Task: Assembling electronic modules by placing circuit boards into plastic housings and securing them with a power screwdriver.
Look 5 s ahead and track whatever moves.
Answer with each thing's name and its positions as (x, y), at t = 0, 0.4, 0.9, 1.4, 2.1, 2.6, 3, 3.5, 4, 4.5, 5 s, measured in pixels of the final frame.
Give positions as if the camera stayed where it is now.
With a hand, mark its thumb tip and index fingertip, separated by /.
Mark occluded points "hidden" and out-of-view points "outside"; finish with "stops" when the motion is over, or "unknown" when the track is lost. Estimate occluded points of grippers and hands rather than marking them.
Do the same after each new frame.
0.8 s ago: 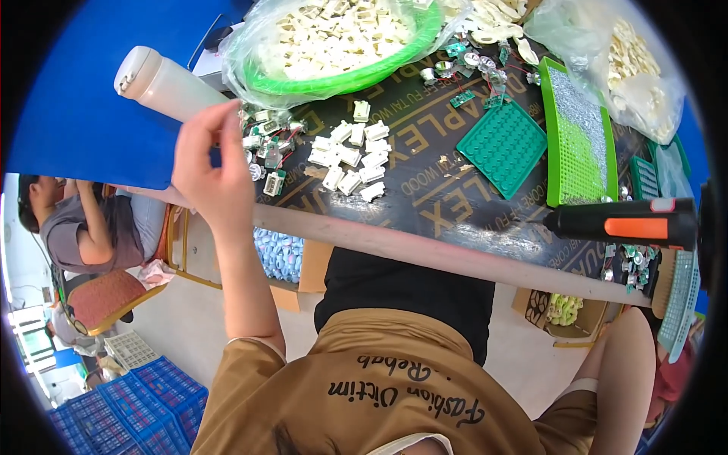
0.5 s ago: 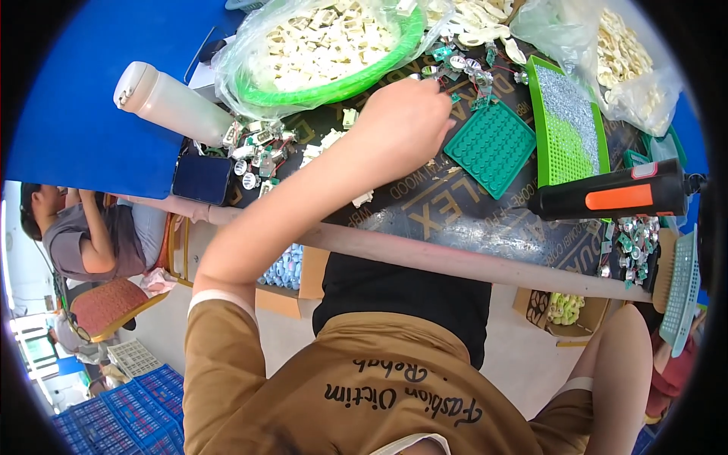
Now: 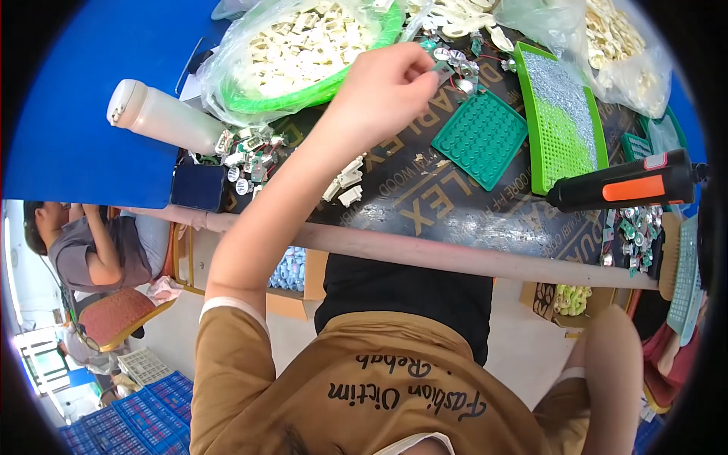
green circuit board with wired metal part: (440, 71) (442, 230) (444, 249) (458, 210) (458, 209) (467, 201) (464, 202) (459, 198) (452, 193) stops
white plastic housing: (350, 167) (350, 167) (350, 167) (376, 178) (442, 205) (454, 199) (457, 199) (450, 193) (445, 189) stops
left hand: (438, 80)/(431, 81) (427, 254)/(432, 246) (421, 252)/(424, 230) (377, 186)/(365, 171) (449, 226)/(460, 175) (453, 225)/(459, 163) (456, 219)/(459, 167) (453, 211)/(452, 159) (453, 205)/(453, 160) (449, 205)/(447, 172) (445, 202)/(444, 158)

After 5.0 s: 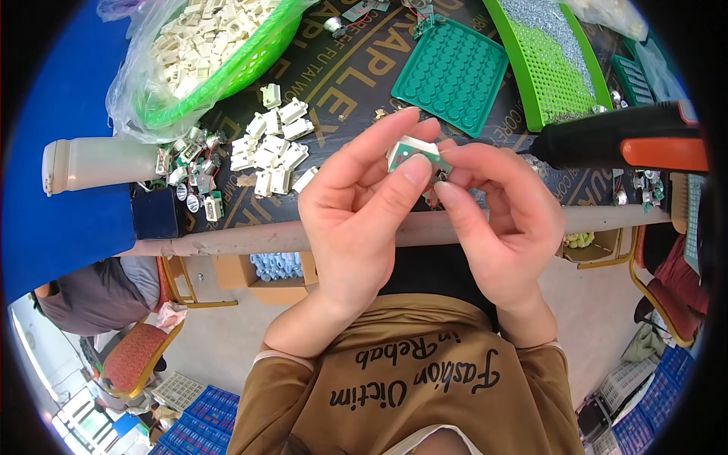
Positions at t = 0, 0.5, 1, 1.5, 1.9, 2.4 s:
green circuit board with wired metal part: (417, 159) (424, 162) (418, 154) (435, 151) (431, 154) (428, 156)
white plastic housing: (413, 151) (414, 153) (406, 146) (427, 143) (425, 146) (421, 148)
black and orange power screwdriver: (620, 139) (620, 139) (620, 139) (673, 179) hidden (635, 36)
left hand: (417, 168)/(405, 109) (425, 174)/(383, 103) (415, 155)/(373, 99) (435, 149)/(402, 102) (433, 150)/(402, 106) (429, 151)/(400, 109)
right hand: (446, 188)/(454, 155) (451, 186)/(458, 156) (614, 212)/(631, 201) unknown

